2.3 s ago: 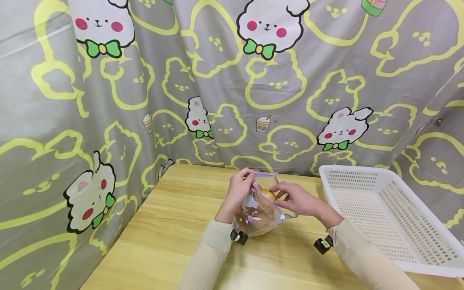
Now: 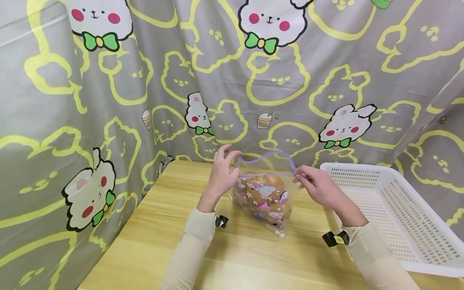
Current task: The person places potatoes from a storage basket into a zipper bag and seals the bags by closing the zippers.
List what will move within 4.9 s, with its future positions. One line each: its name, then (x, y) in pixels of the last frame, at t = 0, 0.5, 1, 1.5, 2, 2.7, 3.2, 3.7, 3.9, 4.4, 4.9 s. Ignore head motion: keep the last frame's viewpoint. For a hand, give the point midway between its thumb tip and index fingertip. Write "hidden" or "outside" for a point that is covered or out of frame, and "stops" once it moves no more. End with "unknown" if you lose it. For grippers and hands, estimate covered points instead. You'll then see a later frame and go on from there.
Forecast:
clear printed zipper bag with purple seal: (263, 194) (265, 192) (268, 192) (268, 196) (267, 197) (270, 199) (272, 200) (273, 201) (274, 202) stops
left hand: (239, 162) (236, 167) (237, 168) (230, 167) (228, 166) (271, 164) (296, 163) (308, 167) (312, 170) (311, 172) (307, 172)
right hand: (298, 178) (302, 173) (308, 171) (314, 169) (315, 172) (314, 171) (316, 168) (316, 169) (316, 171) stops

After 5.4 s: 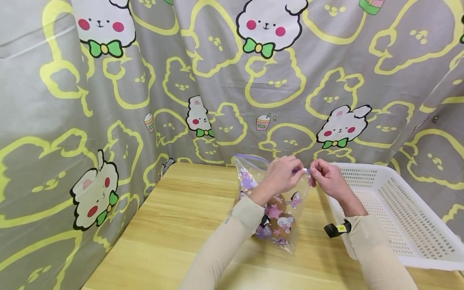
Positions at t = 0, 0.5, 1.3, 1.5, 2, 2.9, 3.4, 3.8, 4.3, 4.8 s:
left hand: (305, 172) (300, 171) (304, 174) (301, 173) (283, 175) (256, 174) (239, 173) (232, 170) (232, 160) (233, 167)
right hand: (313, 172) (314, 171) (312, 173) (314, 172) (315, 173) (322, 176) (326, 179) (324, 181) (310, 169) (300, 167)

